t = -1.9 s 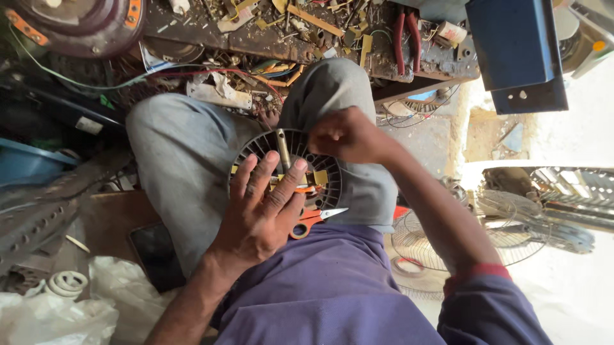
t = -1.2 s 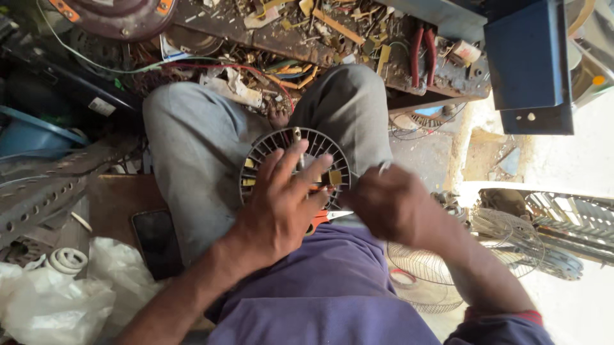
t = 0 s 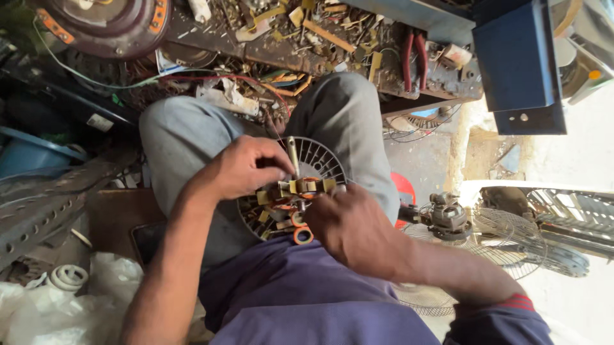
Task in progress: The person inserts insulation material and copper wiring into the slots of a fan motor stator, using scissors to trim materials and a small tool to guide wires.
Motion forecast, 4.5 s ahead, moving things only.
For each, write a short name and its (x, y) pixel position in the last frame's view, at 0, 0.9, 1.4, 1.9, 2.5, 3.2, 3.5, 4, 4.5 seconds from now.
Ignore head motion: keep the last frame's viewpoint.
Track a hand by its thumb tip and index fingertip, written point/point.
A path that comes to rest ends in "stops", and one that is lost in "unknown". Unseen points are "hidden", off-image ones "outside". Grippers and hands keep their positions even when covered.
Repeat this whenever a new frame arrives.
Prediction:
left hand: (287, 183)/(295, 178) (296, 165)/(299, 157) (290, 174)/(297, 169) (291, 177)/(301, 172) (304, 206)/(304, 189) (304, 192)/(308, 186) (299, 202)/(304, 194) (299, 186)/(304, 175) (304, 162)/(299, 161)
right hand: (318, 227)/(312, 218) (309, 168)/(306, 162) (323, 180)/(315, 169) (318, 212)/(312, 202) (326, 159)/(322, 157) (337, 210)/(326, 202) (306, 143)/(302, 140) (340, 232)/(334, 221) (311, 129)/(312, 124)

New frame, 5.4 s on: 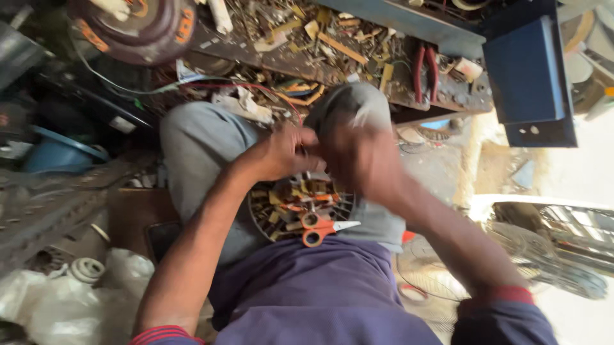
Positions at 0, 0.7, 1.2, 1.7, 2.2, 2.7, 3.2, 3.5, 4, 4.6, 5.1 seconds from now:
fan motor stator with shaft: (305, 190) (305, 183) (301, 181) (302, 184) (303, 179) (302, 176) (296, 184) (297, 181) (302, 180) (297, 183) (305, 187)
left hand: (319, 159)/(312, 149) (312, 154)/(305, 150) (310, 203)/(314, 192) (304, 167)/(306, 165) (313, 175)/(308, 166) (315, 195)/(315, 153) (307, 166)/(299, 158) (310, 205)/(314, 191) (300, 166)/(301, 157) (302, 157)/(293, 154) (307, 207)/(311, 197)
right hand: (328, 156)/(335, 153) (317, 121)/(320, 120) (341, 167)/(336, 162) (328, 212)/(322, 205) (313, 128)/(313, 126) (356, 208)/(349, 199) (322, 188)/(318, 183) (340, 168)/(335, 164) (321, 203)/(323, 198) (306, 113)/(309, 106) (340, 215)/(335, 197)

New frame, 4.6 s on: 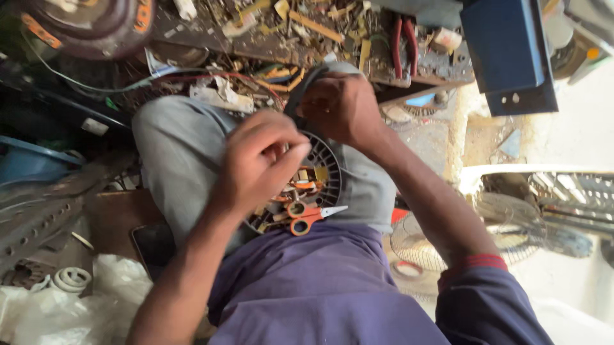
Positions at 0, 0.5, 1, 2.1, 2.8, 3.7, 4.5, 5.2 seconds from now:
fan motor stator with shaft: (297, 179) (305, 183) (274, 191) hidden (273, 190) (281, 192) (299, 195) hidden
left hand: (302, 153)/(293, 151) (307, 203)/(312, 194) (253, 152)/(262, 143) unknown
right hand: (305, 109)/(308, 102) (341, 211)/(335, 193) (296, 139)/(296, 134) (319, 181)/(315, 175) (300, 237)/(305, 227) (301, 163)/(308, 153) (340, 207)/(334, 196) (277, 205)/(276, 195)

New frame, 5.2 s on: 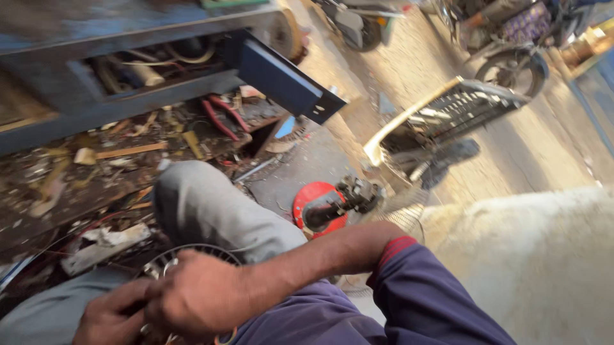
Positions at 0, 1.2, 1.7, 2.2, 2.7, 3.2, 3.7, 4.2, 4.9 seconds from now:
fan motor stator with shaft: hidden (183, 320) (180, 303) (182, 308) (189, 290) (177, 295) (184, 294) (166, 300) (172, 289)
left hand: (154, 309)/(156, 288) (162, 286)/(155, 278) (199, 307)/(195, 300) (202, 320)/(194, 308) (179, 285)/(181, 273) (184, 301)/(181, 291) (175, 292)/(175, 284) (187, 311)/(151, 300) (169, 298)/(129, 282)
right hand: (173, 327)/(166, 320) (171, 305)/(167, 299) (224, 301)/(203, 301) (194, 268)/(189, 272) (216, 299)/(202, 297) (190, 243)/(183, 242) (241, 297)/(220, 298) (183, 244)/(181, 243) (191, 259)/(166, 258)

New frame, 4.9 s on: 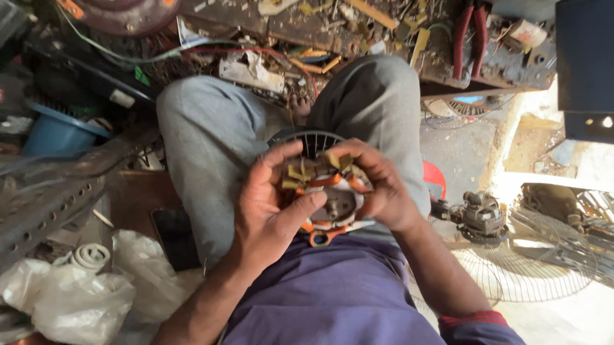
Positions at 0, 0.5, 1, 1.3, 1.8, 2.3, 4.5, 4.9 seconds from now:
fan motor stator with shaft: (326, 190) (333, 187) (322, 197) (325, 198) (323, 192) (311, 201) (317, 191) (317, 191)
left hand: (320, 195)/(301, 148) (334, 178)/(334, 162) (321, 210)/(323, 206) (326, 214)/(331, 207) (337, 159)/(326, 151) (315, 181)/(322, 176) unknown
right hand: (369, 187)/(337, 155) (393, 169)/(337, 155) (353, 222)/(332, 181) (371, 201)/(346, 176) (345, 125)/(352, 119) (340, 194)/(334, 191) unknown

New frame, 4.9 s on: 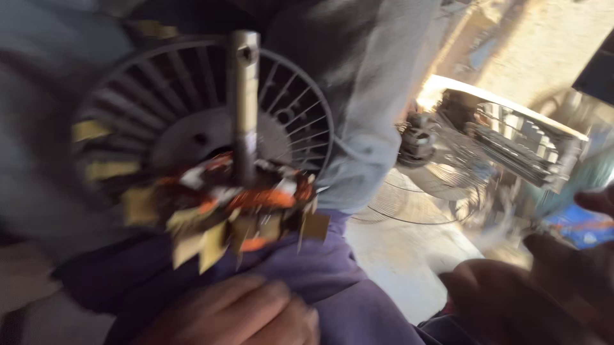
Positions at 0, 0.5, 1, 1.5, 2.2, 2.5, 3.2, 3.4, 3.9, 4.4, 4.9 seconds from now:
fan motor stator with shaft: (240, 216) (240, 216) (260, 214) (247, 210) (253, 200) (254, 196) (251, 203) (251, 200) (257, 219) (254, 197) (279, 186)
left hand: (272, 300)/(278, 278) outside outside outside outside/(314, 339) outside/(303, 337) outside (313, 344)/(287, 344) outside (285, 317)/(298, 285) (277, 284)/(358, 248)
right hand: outside/(393, 338) outside/(349, 339) (389, 342)/(380, 327) outside/(347, 342) outside outside outside (335, 327)/(381, 319) (356, 299)/(358, 278) (310, 247)/(303, 218) (328, 275)/(326, 233)

